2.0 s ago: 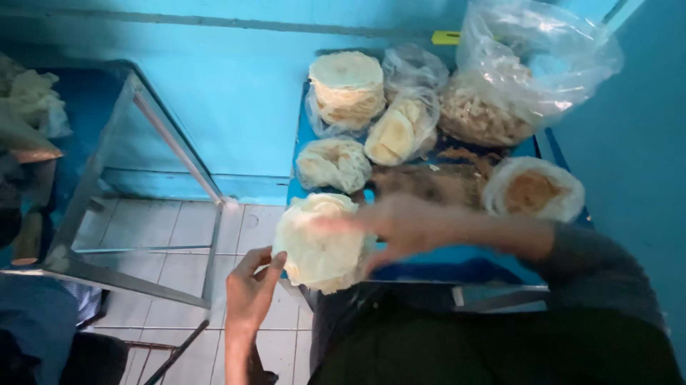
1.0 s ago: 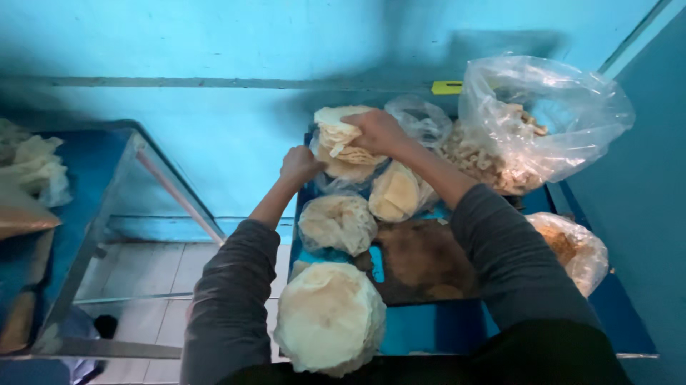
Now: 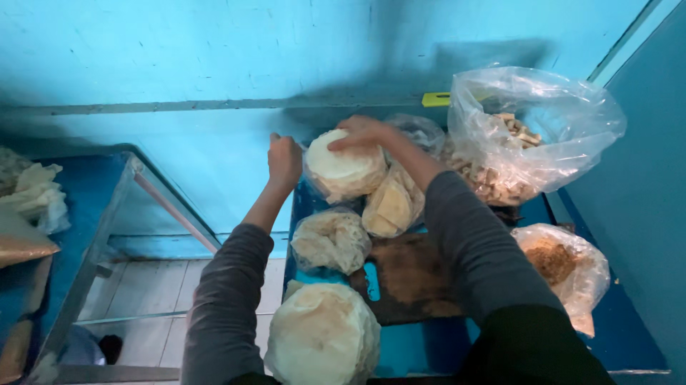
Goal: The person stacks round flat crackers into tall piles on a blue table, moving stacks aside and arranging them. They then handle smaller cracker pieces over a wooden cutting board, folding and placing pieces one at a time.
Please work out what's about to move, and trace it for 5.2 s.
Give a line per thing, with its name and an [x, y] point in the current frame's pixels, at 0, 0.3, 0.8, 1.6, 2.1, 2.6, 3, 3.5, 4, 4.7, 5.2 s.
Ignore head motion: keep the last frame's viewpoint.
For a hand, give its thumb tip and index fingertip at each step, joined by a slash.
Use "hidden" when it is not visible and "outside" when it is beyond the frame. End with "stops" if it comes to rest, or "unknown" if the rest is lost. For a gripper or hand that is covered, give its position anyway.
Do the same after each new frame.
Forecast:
stack of round flat crackers: [343, 164] [345, 168] [347, 170] [352, 166] [353, 167] [343, 162] [342, 163] [344, 159] [341, 160] [336, 157] [331, 152]
clear plastic bag: [317, 187] [323, 195] [325, 188] [349, 177] [348, 179] [324, 193] [320, 197] [327, 199] [335, 196] [347, 192] [347, 188]
left hand: [298, 134]/[295, 140] [321, 141]/[319, 145] [310, 123]/[310, 122] [357, 167]/[348, 139] [357, 152]/[348, 143] [326, 150]/[325, 155] [302, 146]/[303, 152] [313, 163]/[306, 164] [324, 198]/[330, 194] [338, 202]/[340, 197] [354, 203]/[355, 202]
right hand: [319, 153]/[327, 136] [325, 162]/[321, 144] [315, 150]/[326, 143] [334, 129]/[333, 126] [347, 114]/[348, 112] [344, 201]/[320, 158] [344, 197]/[318, 162] [345, 192]/[315, 164] [347, 172]/[323, 134] [336, 186]/[319, 140] [352, 167]/[338, 130]

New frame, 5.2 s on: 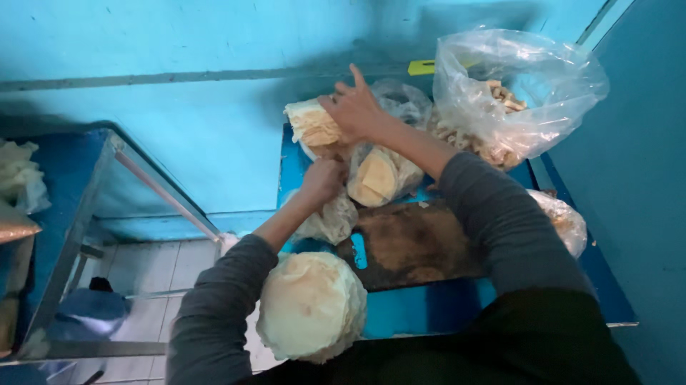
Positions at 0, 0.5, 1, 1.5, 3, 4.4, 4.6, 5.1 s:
stack of round flat crackers: [316, 123] [310, 125] [313, 124] [318, 130] [315, 125] [392, 168] [394, 216] [400, 237]
clear plastic bag: [330, 154] [336, 152] [322, 164] [322, 164] [322, 164] [324, 142] [324, 143] [319, 140]
left hand: [341, 174]/[343, 173] [336, 180]/[352, 162] [306, 141]/[308, 130] [319, 173]/[306, 156] [275, 118]/[273, 134] [310, 147]/[307, 147] [302, 147]/[300, 147] [310, 125]/[282, 124]
right hand: [338, 137]/[322, 99] [324, 153]/[320, 104] [330, 154]/[324, 112] [348, 167]/[329, 112] [326, 150]/[294, 92] [391, 168]/[389, 80] [406, 253]/[373, 237] [413, 281]/[395, 237]

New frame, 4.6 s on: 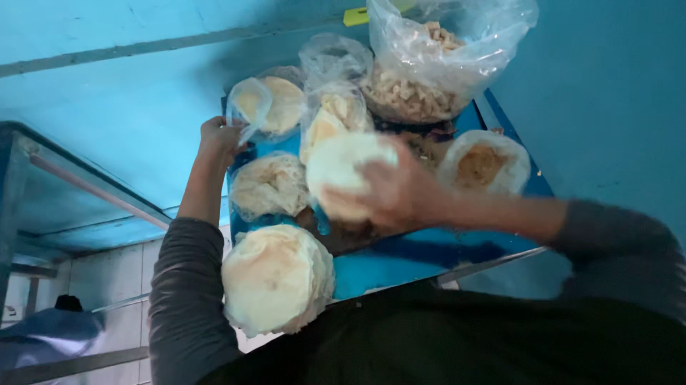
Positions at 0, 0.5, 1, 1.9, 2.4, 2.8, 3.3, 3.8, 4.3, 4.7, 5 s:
stack of round flat crackers: [352, 174] [360, 194] [365, 192] [365, 192] [365, 192] [361, 189] [361, 185] [358, 177] [357, 174] [355, 129] [365, 75]
clear plastic bag: [263, 107] [257, 104] [257, 88] [267, 108] [272, 105] stops
left hand: [247, 118]/[245, 119] [250, 93]/[219, 96] [231, 69]/[232, 74] [256, 91]/[235, 87] [258, 117]/[237, 105] [251, 120]/[234, 105] [255, 124]/[227, 98] [361, 233]/[361, 225] [359, 242]/[362, 214] [359, 241]/[360, 220] [352, 228]/[354, 216]
right hand: [365, 207]/[327, 196] [374, 233]/[350, 193] [259, 92]/[258, 53] [261, 86]/[208, 60] [311, 153]/[273, 101] [387, 230]/[348, 189] [379, 220]/[355, 185] [385, 180]/[372, 161] [388, 233]/[365, 184] [376, 130]/[374, 118] [392, 43]/[376, 50]

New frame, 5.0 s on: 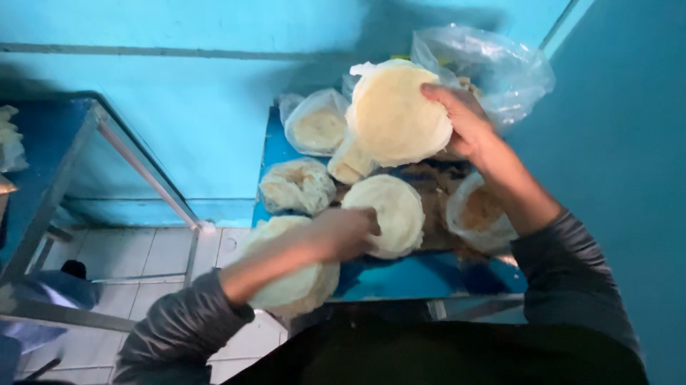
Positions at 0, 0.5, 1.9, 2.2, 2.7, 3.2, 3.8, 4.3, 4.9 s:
stack of round flat crackers: [399, 113] [331, 107] [312, 116] [309, 114] [306, 112] [315, 119] [372, 75] [379, 212] [381, 211]
clear plastic bag: [316, 122] [309, 129] [310, 117] [304, 119] [304, 116] [292, 121] [294, 116] [308, 124] [302, 91]
thin stack of round crackers: [319, 128] [319, 128] hidden hidden hidden hidden hidden [315, 131] [316, 101]
left hand: [362, 242]/[366, 232] [296, 99]/[297, 106] [308, 134]/[275, 103] [299, 138]/[284, 124] [303, 132]/[292, 119] [284, 113]/[279, 104] [327, 132]/[334, 122] [312, 154]/[316, 140] [305, 107]/[299, 101]
right hand: [428, 89]/[413, 93] [339, 112]/[346, 95] [311, 141]/[309, 122] [316, 139]/[305, 117] [315, 135]/[303, 108] [326, 113]/[324, 96] [405, 50]/[393, 36] [385, 243]/[374, 225] [399, 271]/[391, 209]

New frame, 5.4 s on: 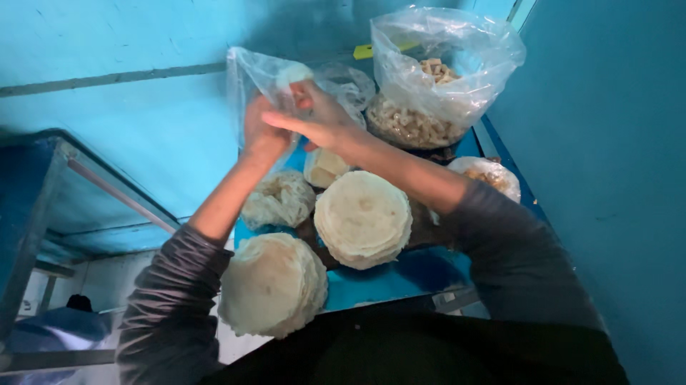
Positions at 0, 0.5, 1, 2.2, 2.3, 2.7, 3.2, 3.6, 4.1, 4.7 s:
clear plastic bag: [273, 96] [295, 130] [342, 116] [503, 144] [511, 150] [402, 126] [283, 89] [289, 112] [286, 98] [273, 114]
thin stack of round crackers: [289, 88] [298, 115] [276, 82] [347, 103] [348, 91] [333, 131] [339, 153] stops
left hand: [291, 105]/[284, 91] [311, 124]/[307, 113] [244, 90]/[235, 64] [336, 93]/[316, 87] [334, 95]/[319, 87] [348, 172]/[355, 158] [218, 91]/[242, 85] [281, 113]/[252, 112] [228, 108]/[250, 101] [231, 116]/[214, 115]
right hand: [282, 118]/[290, 95] [329, 92]/[325, 101] [346, 99]/[345, 97] [599, 63]/[579, 86] [605, 70]/[587, 85] [467, 88]/[464, 72] [343, 66]/[340, 75] [315, 70]/[311, 81] [305, 103]/[279, 59] [325, 96]/[321, 84]

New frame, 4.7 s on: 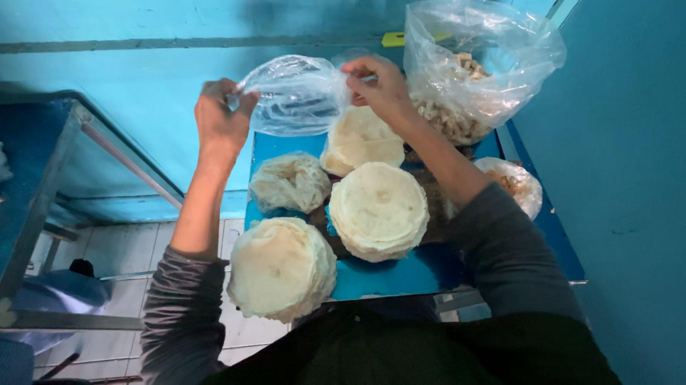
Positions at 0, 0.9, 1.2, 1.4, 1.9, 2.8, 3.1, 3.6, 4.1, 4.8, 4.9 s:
stack of round flat crackers: [379, 207] [375, 208] [376, 208] [370, 190] [407, 142] [308, 97] [304, 27] [277, 49] [280, 72] [282, 105] [282, 105]
clear plastic bag: [295, 96] [302, 105] [302, 108] [305, 109] [307, 105] [297, 84] [307, 32] [291, 55] [285, 74] [283, 97] [280, 99]
left hand: [252, 94]/[236, 92] [280, 116]/[272, 116] [288, 115]/[273, 114] [288, 118]/[280, 117] [284, 101]/[285, 110] [304, 76]/[304, 59] [302, 88]/[301, 61] [221, 34]/[236, 30] [228, 66]/[269, 71] [274, 116]/[227, 71] [266, 112]/[222, 66]
right hand: [349, 83]/[346, 69] [392, 258]/[359, 202] [386, 229]/[348, 206] [402, 212]/[367, 177] [451, 109]/[418, 119] [310, 90]/[311, 80] [327, 28]/[315, 16] [312, 34]/[286, 23] [296, 44]/[281, 46] [281, 82]/[278, 83] [285, 88]/[278, 85]

